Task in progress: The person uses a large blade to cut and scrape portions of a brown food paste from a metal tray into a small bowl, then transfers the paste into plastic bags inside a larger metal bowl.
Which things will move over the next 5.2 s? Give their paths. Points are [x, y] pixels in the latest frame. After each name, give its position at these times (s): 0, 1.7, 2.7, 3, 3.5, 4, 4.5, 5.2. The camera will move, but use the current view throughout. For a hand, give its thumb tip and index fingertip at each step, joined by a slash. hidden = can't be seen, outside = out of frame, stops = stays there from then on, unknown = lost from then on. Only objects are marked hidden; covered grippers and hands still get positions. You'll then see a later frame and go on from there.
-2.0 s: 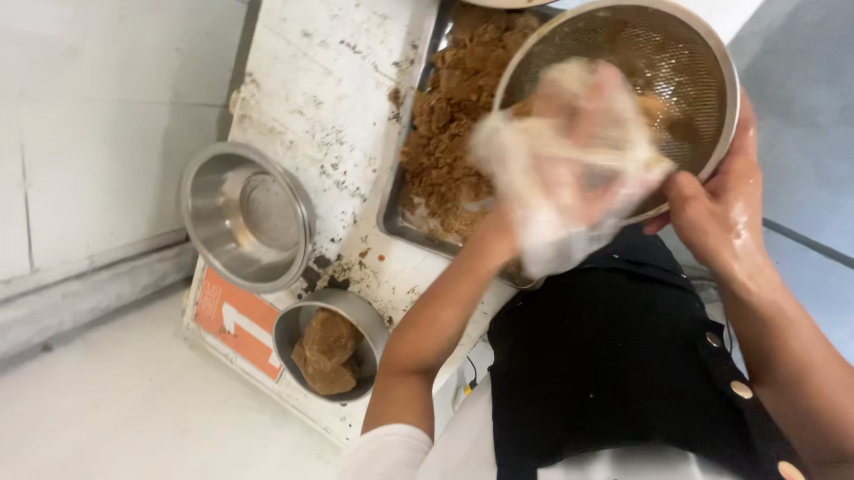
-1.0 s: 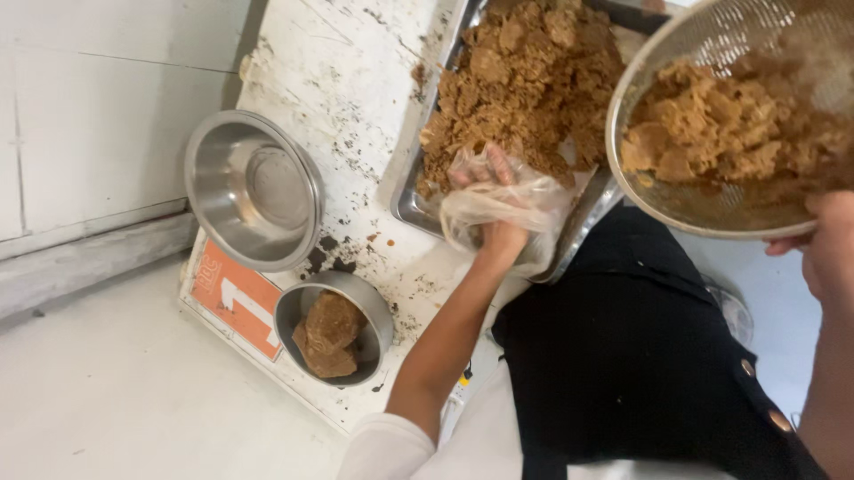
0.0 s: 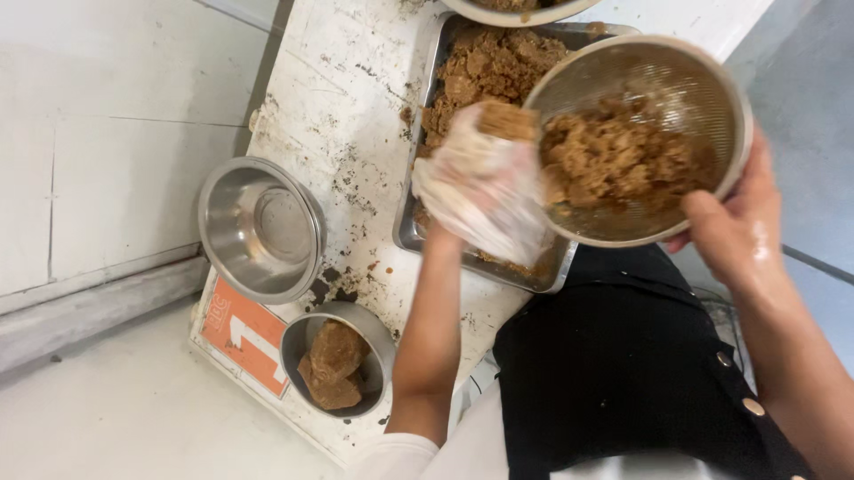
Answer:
round metal mesh strainer: [636, 140] [607, 88] [637, 116] [576, 151] [558, 141] [550, 148] [564, 142] [548, 171]
thin clear plastic bag: [480, 184] [460, 148] [465, 205] [556, 171] [518, 224] [537, 176] [559, 164] [543, 189]
left hand: [558, 151]/[543, 118] [490, 129]/[464, 91] [491, 169]/[476, 137] [622, 173]/[592, 107] [542, 256]/[540, 233] [582, 201]/[559, 223] [580, 208]/[559, 189] [393, 191]/[389, 165]
right hand: [697, 204]/[738, 113] [671, 133]/[690, 69] [701, 167]/[735, 89] [649, 196]/[670, 114] [621, 180]/[638, 104] [618, 183]/[631, 116] [630, 175]/[641, 108] [603, 207]/[617, 144]

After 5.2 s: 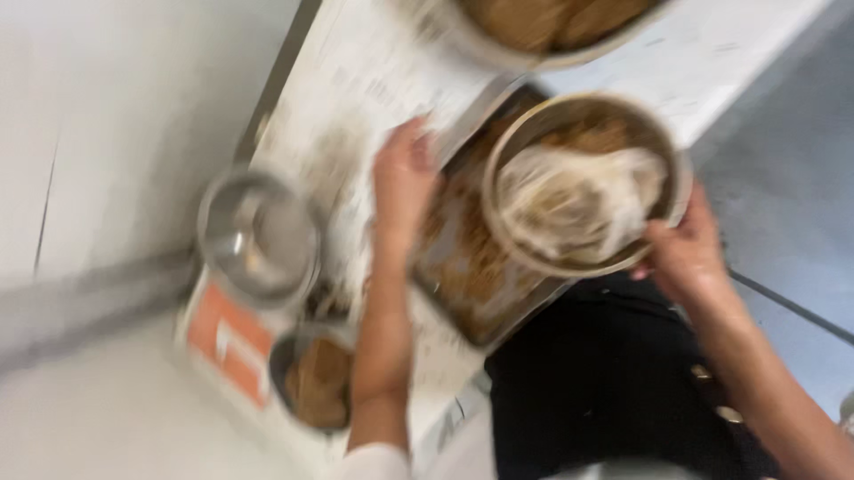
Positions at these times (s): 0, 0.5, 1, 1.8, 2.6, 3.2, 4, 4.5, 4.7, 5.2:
round metal mesh strainer: [586, 185] [321, 370] [328, 352] [590, 193] [713, 141] [719, 149] [745, 165] [731, 167] [730, 175] [661, 179]
thin clear plastic bag: [576, 203] [329, 379] [334, 364] [603, 182] [468, 206] [441, 263] [512, 241] [546, 190] [536, 155] [567, 188]
left hand: [426, 174]/[426, 145] [274, 455]/[254, 445] [321, 384]/[308, 371] [623, 200]/[611, 157] [484, 197]/[486, 208] [456, 257]/[454, 250] [542, 250]/[533, 225] [567, 190]/[573, 168] [554, 156]/[553, 136] [615, 189]/[612, 160]
right hand: [635, 233]/[662, 173] [380, 335]/[340, 283] [401, 319]/[366, 264] [650, 246]/[681, 167] [770, 226]/[758, 228] [772, 230]/[768, 217] [797, 251]/[770, 247] [777, 250]/[798, 214] [775, 254]/[823, 195] [713, 241]/[764, 173]

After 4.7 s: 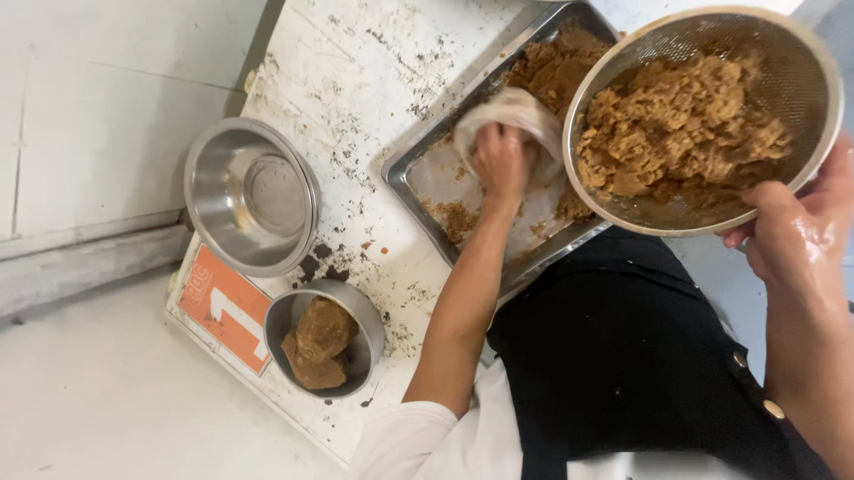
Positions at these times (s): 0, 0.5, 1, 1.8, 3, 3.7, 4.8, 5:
round metal mesh strainer: [703, 121] [629, 133] outside outside stops
thin clear plastic bag: [510, 133] [541, 158] outside [475, 82] [494, 215] [600, 186] [579, 133] outside
left hand: [528, 132]/[524, 111] [589, 151]/[581, 122] outside [527, 69]/[506, 58] [518, 232]/[502, 194] [449, 260]/[446, 252] [416, 251]/[414, 242] [470, 162]/[459, 137]
right hand: [759, 194]/[798, 127] [695, 189]/[736, 113] [666, 10]/outside [565, 189]/[539, 159] [469, 220]/[465, 206] [552, 170]/[560, 138] [523, 97]/[520, 77] outside

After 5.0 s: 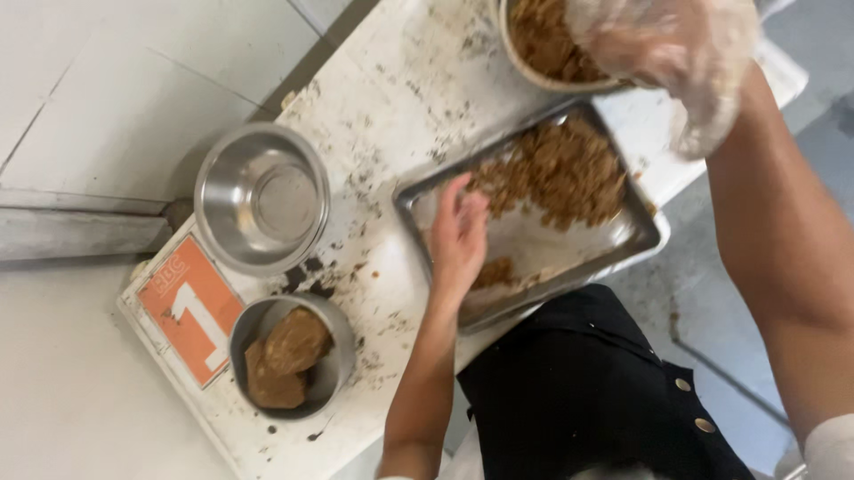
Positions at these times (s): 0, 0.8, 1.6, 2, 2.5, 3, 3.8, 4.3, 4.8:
round metal mesh strainer: [574, 33] outside outside outside outside outside outside outside outside
thin clear plastic bag: [670, 56] outside outside outside outside outside outside outside outside
left hand: [476, 198]/[468, 179] [545, 45]/outside outside outside outside outside outside outside outside
right hand: [592, 33]/[590, 3] [632, 140]/[650, 101] outside outside outside outside outside outside outside

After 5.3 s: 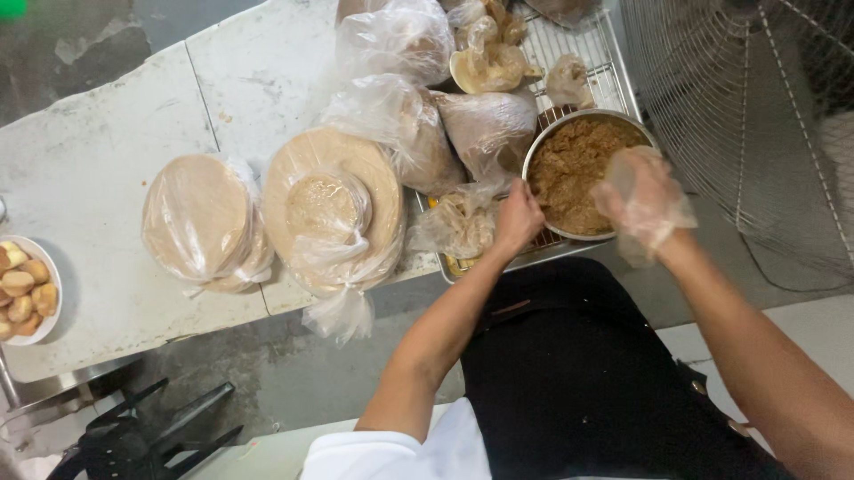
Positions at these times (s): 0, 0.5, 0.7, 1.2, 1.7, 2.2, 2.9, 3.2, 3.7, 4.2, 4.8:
thin clear plastic bag: [643, 200] [589, 189] [589, 186] [609, 182] [638, 208] [591, 184] [588, 176] [605, 168] [633, 181] [595, 193] [602, 203]
left hand: [532, 198]/[524, 195] [525, 174]/[527, 189] [526, 176]/[528, 191] [555, 216]/[555, 233] [657, 282]/[657, 277] [533, 176]/[530, 180] [533, 188]/[531, 179] [571, 228]/[570, 251] [535, 199]/[527, 196] [532, 195]/[528, 200] [544, 222]/[536, 236]
right hand: [591, 187]/[609, 155] [532, 191]/[542, 160] [534, 186]/[542, 164] [549, 201]/[548, 189] [611, 185]/[626, 167] [524, 150]/[560, 117] [537, 156]/[547, 129] [539, 184]/[534, 157] [578, 171]/[605, 124] [536, 175]/[548, 165] [553, 215]/[549, 182]

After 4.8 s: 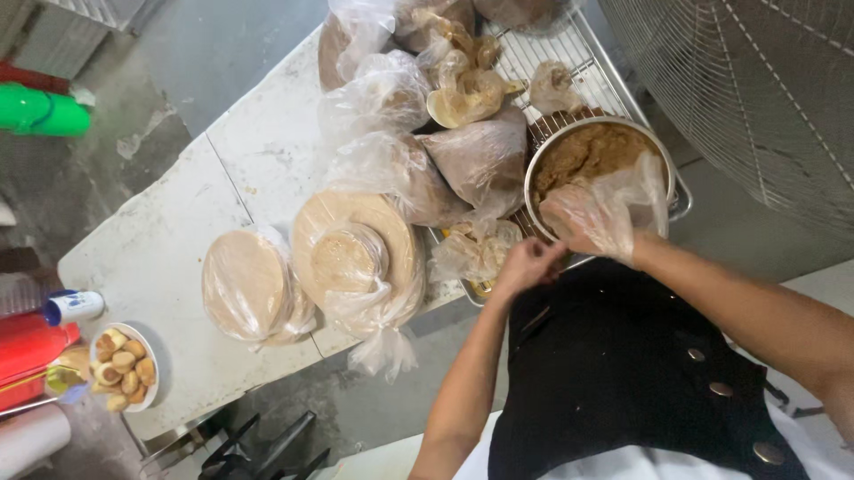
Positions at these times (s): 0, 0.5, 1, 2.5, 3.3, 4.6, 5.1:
round metal mesh strainer: [598, 183] [593, 180] [599, 173] [603, 180] [605, 176] [610, 168] [616, 167]
thin clear plastic bag: [607, 213] [591, 187] [597, 172] [632, 181] [601, 180] [618, 180] [627, 197]
left hand: [556, 238]/[552, 251] [534, 197]/[532, 203] [541, 198]/[541, 206] [553, 215]/[550, 228] [537, 185]/[541, 198] [542, 177]/[539, 164] [552, 208]/[551, 205]
right hand: [561, 233]/[549, 202] [542, 175]/[554, 161] [542, 165]/[556, 168] [591, 172]/[601, 142] [551, 179]/[563, 170] [563, 179]/[579, 155] [583, 200]/[579, 176]

